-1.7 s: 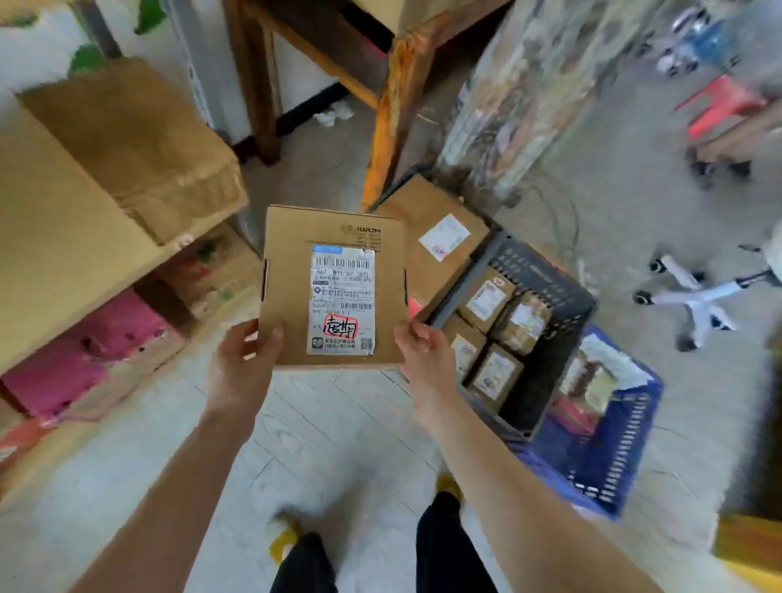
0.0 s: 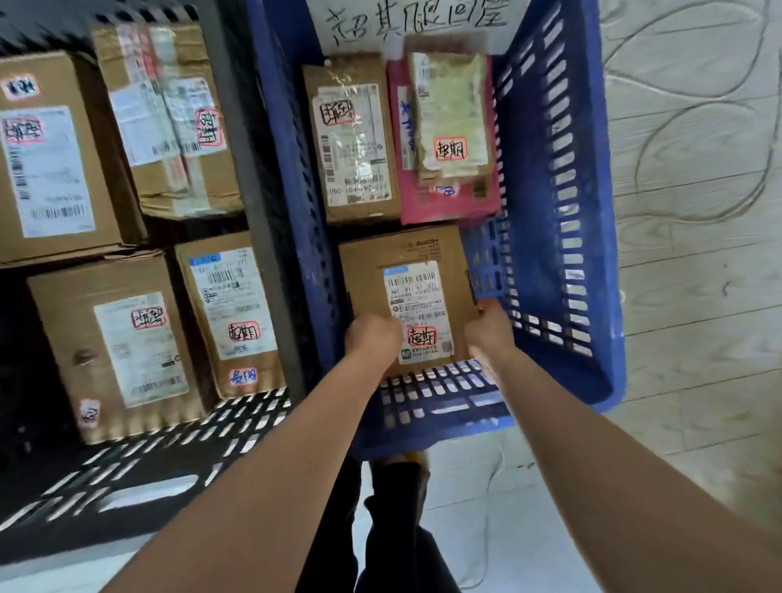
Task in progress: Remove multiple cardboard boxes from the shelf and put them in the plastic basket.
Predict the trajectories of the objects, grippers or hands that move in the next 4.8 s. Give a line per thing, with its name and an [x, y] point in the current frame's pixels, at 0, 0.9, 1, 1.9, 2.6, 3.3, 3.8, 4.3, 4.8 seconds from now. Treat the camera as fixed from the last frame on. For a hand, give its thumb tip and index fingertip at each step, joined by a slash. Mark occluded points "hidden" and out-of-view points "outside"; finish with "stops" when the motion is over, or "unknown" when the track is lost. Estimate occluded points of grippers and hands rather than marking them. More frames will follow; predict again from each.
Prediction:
flat cardboard box with blue-cornered label: [408, 300] [340, 488] [340, 488] hidden hidden hidden hidden hidden hidden

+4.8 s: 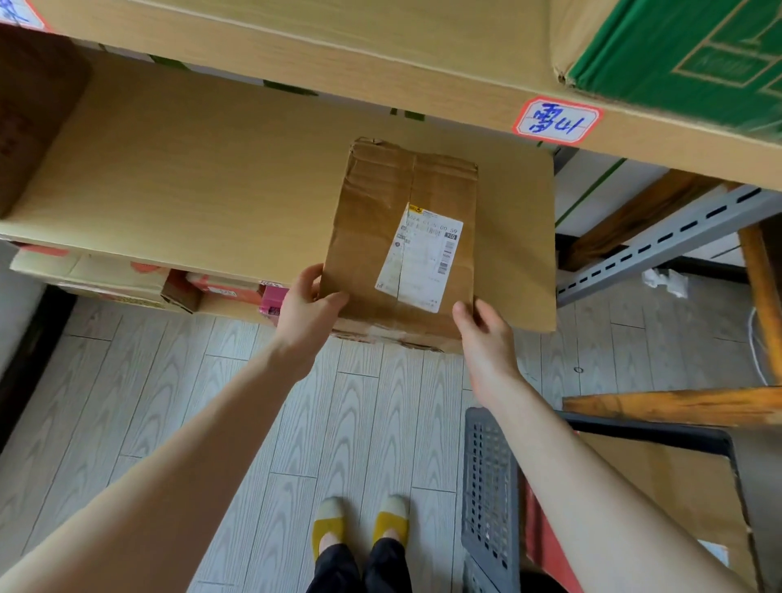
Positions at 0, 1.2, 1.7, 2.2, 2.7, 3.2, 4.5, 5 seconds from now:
plain brown taped cardboard box: [403, 245] [531, 235] [511, 304] stops
small cardboard box with green print: [443, 330] [443, 330] [443, 330] [442, 316] [434, 327] [422, 350] [439, 336] [437, 328]
left hand: [342, 296]/[334, 267] [457, 282]/[456, 278] [402, 338]/[395, 339] [410, 322]/[404, 320] [404, 334]/[408, 335] [410, 346]/[417, 343] [409, 360]/[400, 354] [398, 342]/[394, 337]
right hand: [457, 303]/[450, 308] [597, 328]/[574, 332] [481, 353]/[477, 365] [472, 340]/[477, 340] [468, 362]/[464, 361] [433, 361]/[422, 355] [485, 372]/[484, 362] [480, 357]/[476, 355]

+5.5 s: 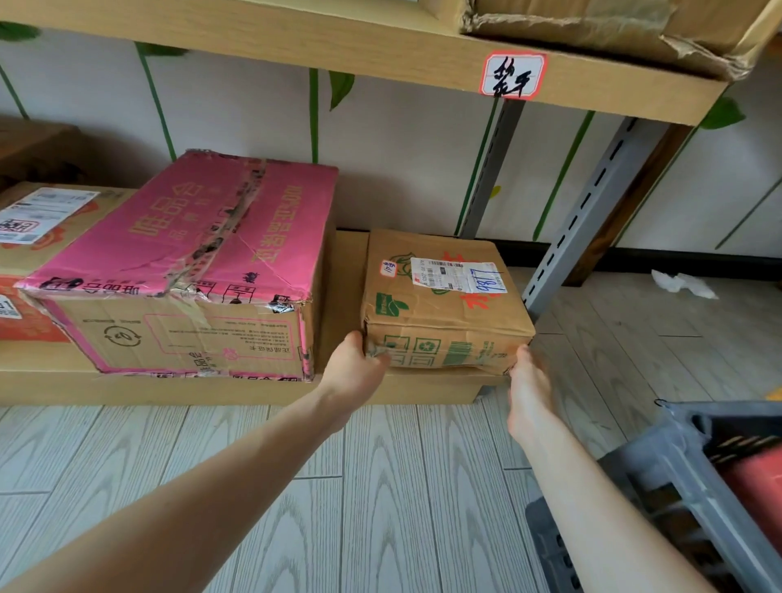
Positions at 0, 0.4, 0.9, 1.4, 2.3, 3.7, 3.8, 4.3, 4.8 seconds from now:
pink cardboard box: [189, 259] [189, 259] [201, 258] [185, 248] [121, 264] [148, 264] [133, 256] [173, 236] [200, 272]
left hand: [381, 350]/[376, 341] [364, 320]/[372, 311] [104, 262]/[94, 248] [89, 264]/[89, 243] outside/[1, 188] [35, 349]/[45, 324] [20, 349]/[28, 318] [25, 259]/[42, 236] [102, 353]/[110, 329]
right hand: [523, 345]/[509, 353] [526, 331]/[524, 322] [283, 268]/[314, 278] [293, 280]/[293, 296] [300, 342]/[316, 348] [332, 353]/[308, 333] [282, 316]/[295, 334] [326, 331]/[312, 324] [348, 342]/[325, 353]

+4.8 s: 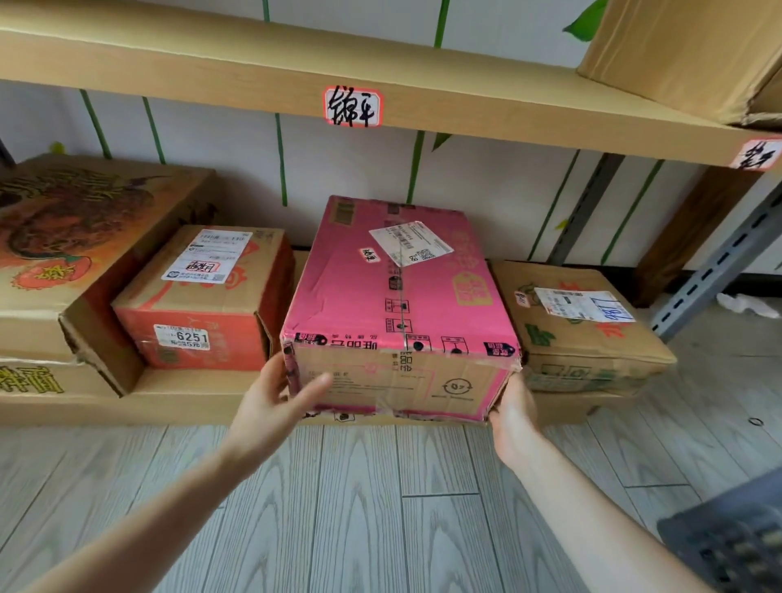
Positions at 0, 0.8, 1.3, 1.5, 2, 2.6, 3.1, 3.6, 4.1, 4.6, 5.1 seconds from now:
pink cardboard box: [401, 306] [396, 284] [404, 294] stops
small cardboard box with red print: [208, 293] [208, 293] [208, 293] [208, 293] [210, 285] [170, 252] [147, 293] [154, 266] hidden hidden hidden
left hand: [334, 379]/[320, 356] [315, 355]/[314, 356] [205, 346]/[211, 324] [158, 309]/[154, 280] [158, 283]/[141, 287] [87, 282]/[89, 289] [39, 268]/[44, 288] [24, 166]/[18, 212] unknown
right hand: [505, 366]/[482, 376] [495, 339]/[473, 350] [374, 396]/[365, 390] [239, 332]/[230, 328] [250, 282]/[269, 293] [247, 294]/[250, 269] [216, 295]/[220, 304] [257, 259]/[284, 247] unknown

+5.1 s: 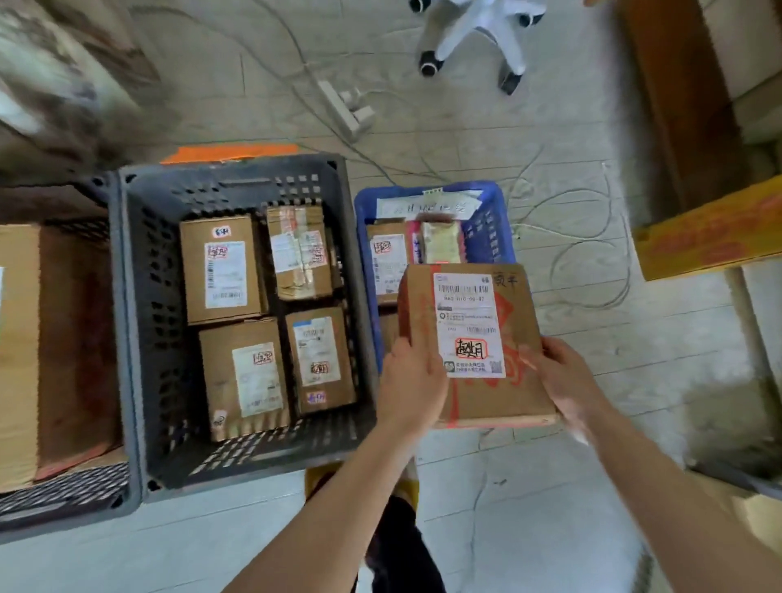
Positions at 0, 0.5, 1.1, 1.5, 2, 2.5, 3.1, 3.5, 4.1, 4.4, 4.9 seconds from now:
small cardboard box with red print: [474, 345] [436, 345] [409, 362] [409, 362] hidden hidden hidden hidden hidden hidden hidden
left hand: [430, 345]/[417, 346] [423, 353]/[406, 358] [325, 377]/[330, 380] outside unknown
right hand: [517, 348]/[511, 345] [467, 346]/[465, 342] [395, 324]/[393, 322] outside unknown

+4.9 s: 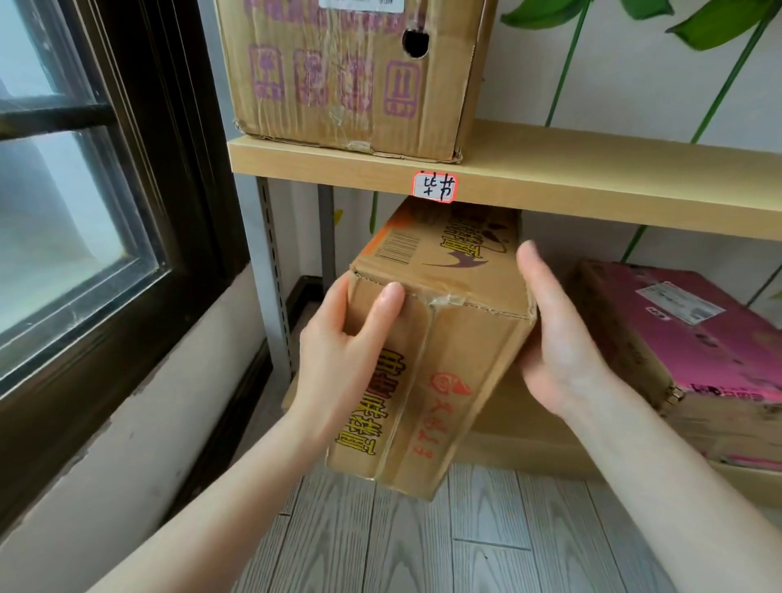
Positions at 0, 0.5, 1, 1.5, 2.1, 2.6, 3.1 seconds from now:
large printed noodle carton: [428, 336] [430, 346] [437, 372] [435, 371] [399, 326] [395, 314] [387, 309]
left hand: [392, 281]/[391, 271] [422, 356]/[423, 329] [342, 372]/[307, 379] [324, 367]/[323, 375] [280, 311]/[292, 336] [280, 302]/[273, 329] [292, 393]/[288, 400]
right hand: [523, 248]/[473, 253] [571, 380]/[555, 362] [567, 460]/[548, 456] [568, 429]/[545, 430] [500, 351]/[483, 352] [492, 343]/[474, 349] [496, 355]/[476, 359]

